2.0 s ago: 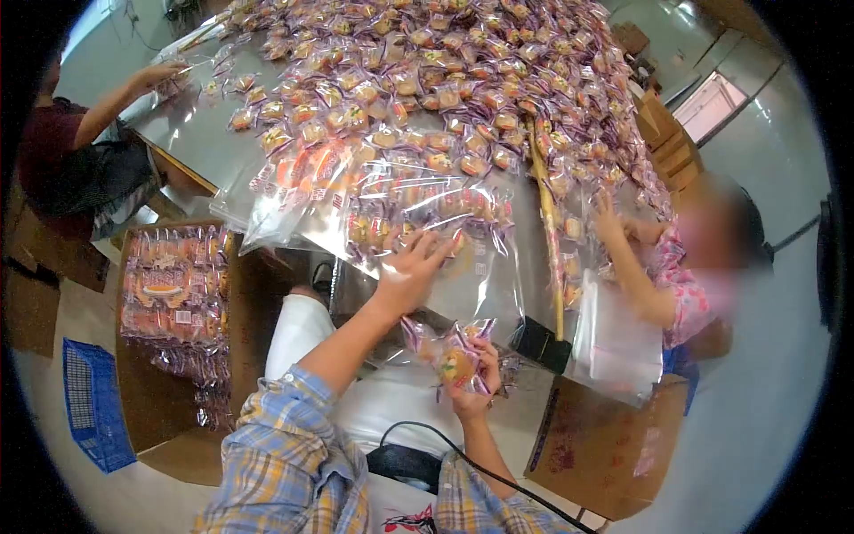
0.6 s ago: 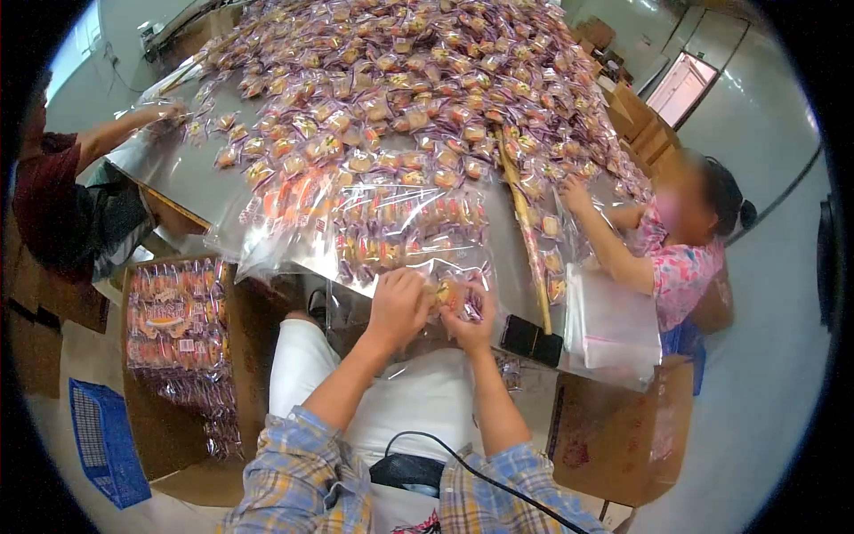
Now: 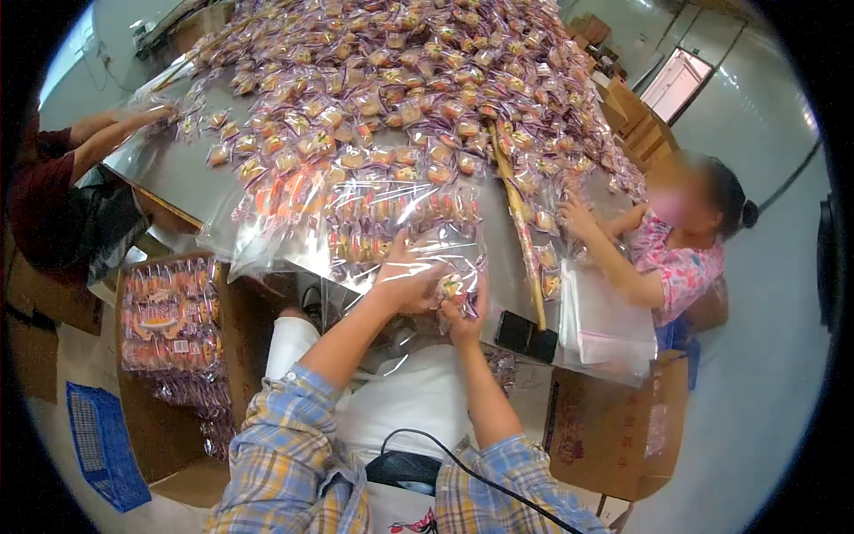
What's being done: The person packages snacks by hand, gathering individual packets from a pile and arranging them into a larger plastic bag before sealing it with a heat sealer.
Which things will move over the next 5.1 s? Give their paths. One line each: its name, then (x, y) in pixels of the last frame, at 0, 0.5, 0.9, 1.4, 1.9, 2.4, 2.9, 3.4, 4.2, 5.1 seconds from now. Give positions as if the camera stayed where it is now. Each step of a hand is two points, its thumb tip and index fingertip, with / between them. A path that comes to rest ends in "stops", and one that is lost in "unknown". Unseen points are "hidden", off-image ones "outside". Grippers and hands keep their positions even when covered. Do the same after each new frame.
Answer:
large clear plastic bag with rows of snacks: (406, 250) (398, 252) (397, 254) (397, 250) (396, 247) (395, 246) (391, 245) (394, 243) (392, 247) (388, 247)
bunch of purple-edged snack packets: (455, 287) (454, 278) (456, 275) (457, 282) (443, 286) (441, 277) (449, 264) (452, 280) (453, 263) (446, 259)
left hand: (424, 302)/(446, 256) (429, 291)/(429, 242) (436, 278)/(440, 248) (426, 271)/(425, 243) (421, 267)/(430, 244) (419, 261)/(427, 246) (424, 268)/(428, 242) (426, 259)/(431, 238) (419, 261)/(426, 235) (433, 258)/(443, 234)
right hand: (442, 301)/(460, 273) (467, 274)/(462, 247) (463, 270)/(462, 251) (436, 289)/(471, 271) (419, 305)/(448, 282) (426, 282)/(453, 265) (432, 273)/(450, 253) (445, 302)/(462, 270) (448, 251)/(461, 244) (439, 277)/(455, 242)

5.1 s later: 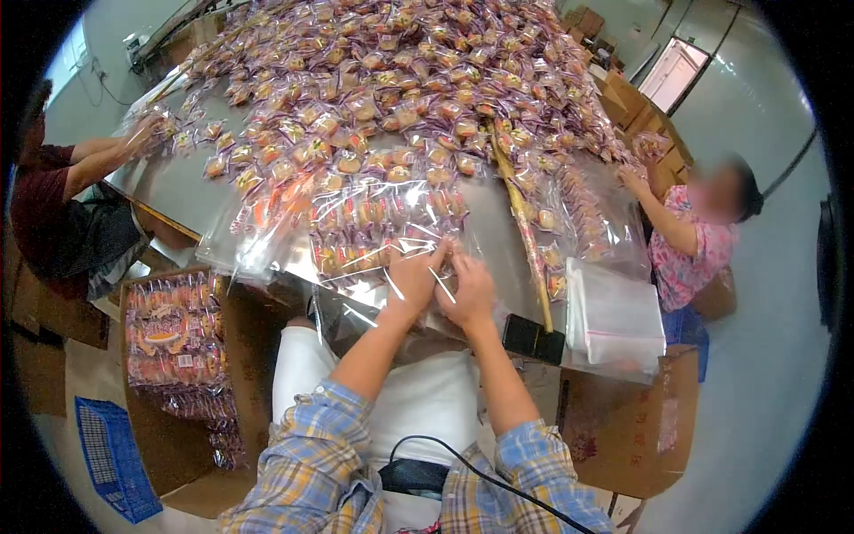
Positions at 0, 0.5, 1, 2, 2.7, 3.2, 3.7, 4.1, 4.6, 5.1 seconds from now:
bunch of purple-edged snack packets: (448, 264) (456, 261) (459, 254) (435, 244) (441, 245) (448, 248) (461, 252) (454, 252) stops
right hand: (442, 282)/(457, 246) (441, 297)/(463, 258) (452, 275)/(478, 259) (446, 268)/(443, 249) (448, 263)/(452, 236) (447, 270)/(449, 239) (460, 264)/(463, 251) (442, 275)/(455, 248) (447, 264)/(448, 242) (459, 262)/(471, 243)

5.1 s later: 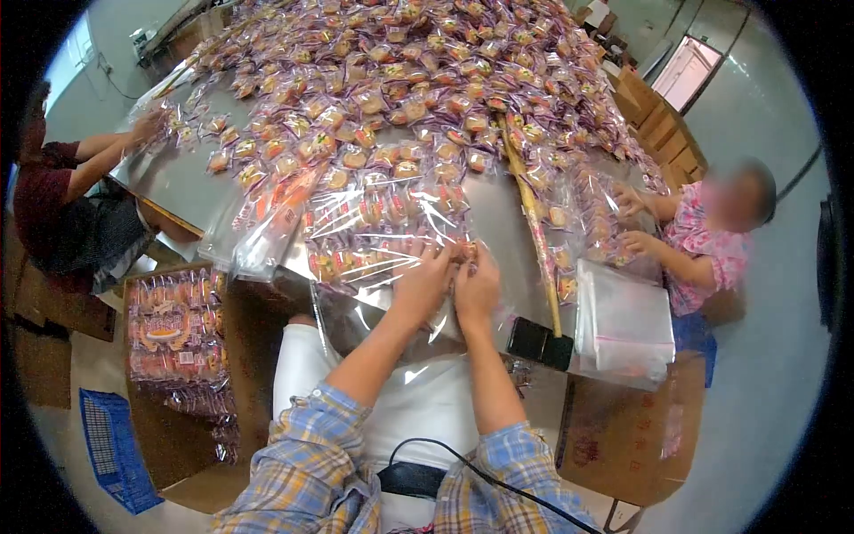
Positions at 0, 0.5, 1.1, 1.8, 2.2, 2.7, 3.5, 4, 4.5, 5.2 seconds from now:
bunch of purple-edged snack packets: (460, 252) (453, 243) (443, 249) stops
left hand: (447, 266)/(450, 241) (450, 261)/(439, 234) (439, 277)/(435, 273) (379, 312)/(357, 285) (370, 275)/(353, 265) (365, 278)/(356, 262) (386, 280)/(375, 252) (387, 275)/(381, 251) (394, 274)/(390, 252) (384, 280)/(383, 258)
right hand: (467, 263)/(479, 243) (461, 262)/(477, 241) (445, 338)/(467, 315) (469, 314)/(491, 296) (489, 304)/(494, 305) (492, 335)/(498, 339) (403, 321)/(416, 291) (405, 323)/(420, 297) (406, 328)/(422, 301) (416, 315)/(424, 286)

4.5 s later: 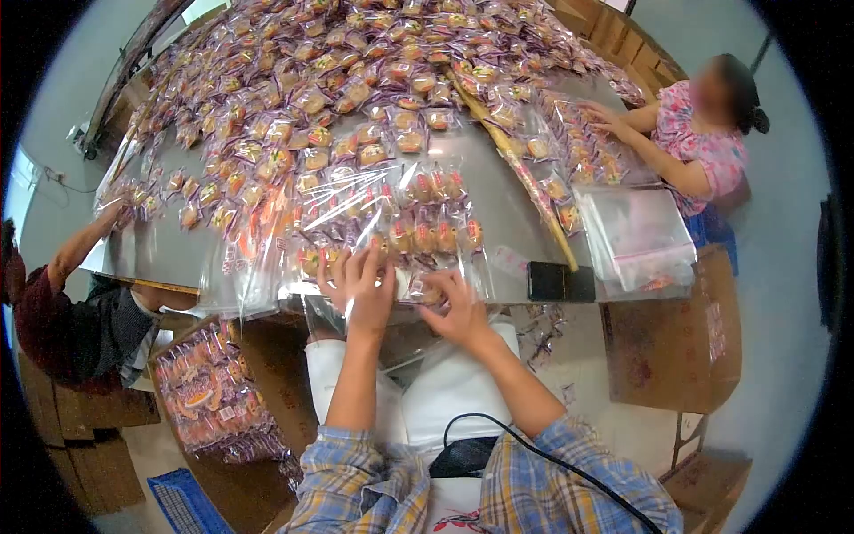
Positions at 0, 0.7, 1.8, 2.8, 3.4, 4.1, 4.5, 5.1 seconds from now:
single purple-edged snack packet: (427, 290) (409, 278) (383, 267) (389, 263) hidden hidden hidden hidden
left hand: (389, 263)/(378, 243) (383, 271)/(373, 250) (383, 266)/(373, 249) (379, 261)/(366, 250) (374, 261)/(362, 240) (359, 274)/(345, 247) (359, 257)/(348, 230) (371, 261)/(364, 231)
right hand: (420, 311)/(427, 279) (425, 295)/(424, 264) (389, 275)/(425, 240) (396, 257)/(409, 227) (387, 254)/(389, 222) (392, 257)/(387, 225) (393, 256)/(387, 221) (394, 255)/(393, 220)

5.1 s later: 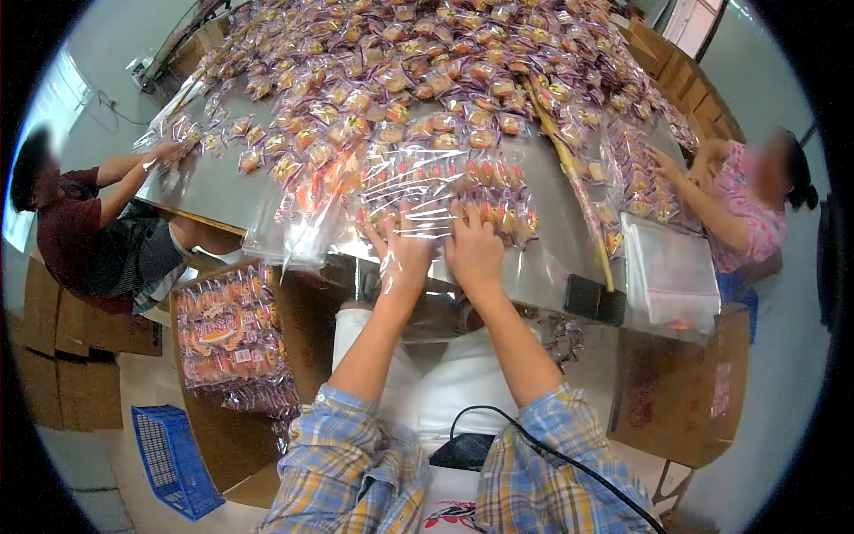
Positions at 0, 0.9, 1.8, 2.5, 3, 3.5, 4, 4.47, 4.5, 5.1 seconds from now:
single purple-edged snack packet: hidden hidden (490, 263) (504, 265) (490, 272) (483, 264) (489, 253) (468, 238) stops
left hand: (429, 239)/(429, 209) (435, 241)/(431, 213) (457, 242)/(456, 216) (453, 241)/(452, 226) (452, 241)/(458, 225) (450, 243)/(453, 229) (451, 241)/(454, 225) (455, 249)/(452, 221) (454, 248)/(452, 221) (447, 239)/(445, 226)
right hand: (452, 238)/(458, 205) (450, 241)/(455, 208) (469, 267)/(487, 240) (525, 250)/(503, 238) (506, 257)/(480, 243) (499, 247)/(478, 236) (491, 261)/(490, 230) (461, 257)/(495, 220) (460, 259)/(495, 221) (473, 250)/(474, 223)

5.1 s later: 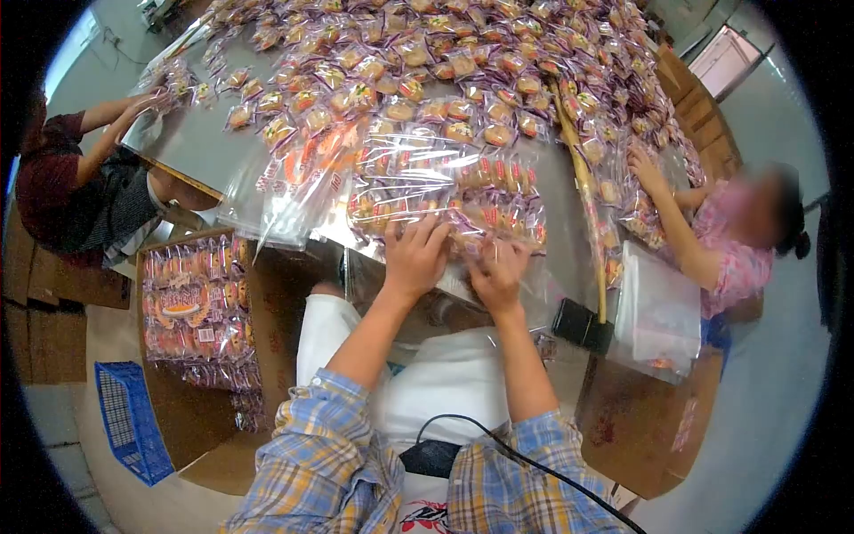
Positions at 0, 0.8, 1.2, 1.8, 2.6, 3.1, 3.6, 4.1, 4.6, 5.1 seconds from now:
single purple-edged snack packet: (468, 244) (465, 239) (470, 237) (476, 235) (469, 224) hidden hidden hidden hidden hidden
left hand: (445, 240)/(445, 227) (446, 241)/(447, 223) (441, 241)/(446, 221) (458, 249)/(456, 216) (464, 239)/(445, 214) (468, 246)/(466, 214) (459, 227)/(460, 203) (444, 229)/(449, 210) (449, 229)/(450, 202) (466, 229)/(471, 202)
right hand: (470, 257)/(479, 230) (462, 251)/(454, 231) (466, 243)/(463, 228) (469, 244)/(484, 201) (489, 235)/(484, 220) (479, 232)/(478, 208) (482, 221)/(478, 202) (463, 238)/(467, 204) (468, 231)/(464, 201) (483, 235)/(493, 195)

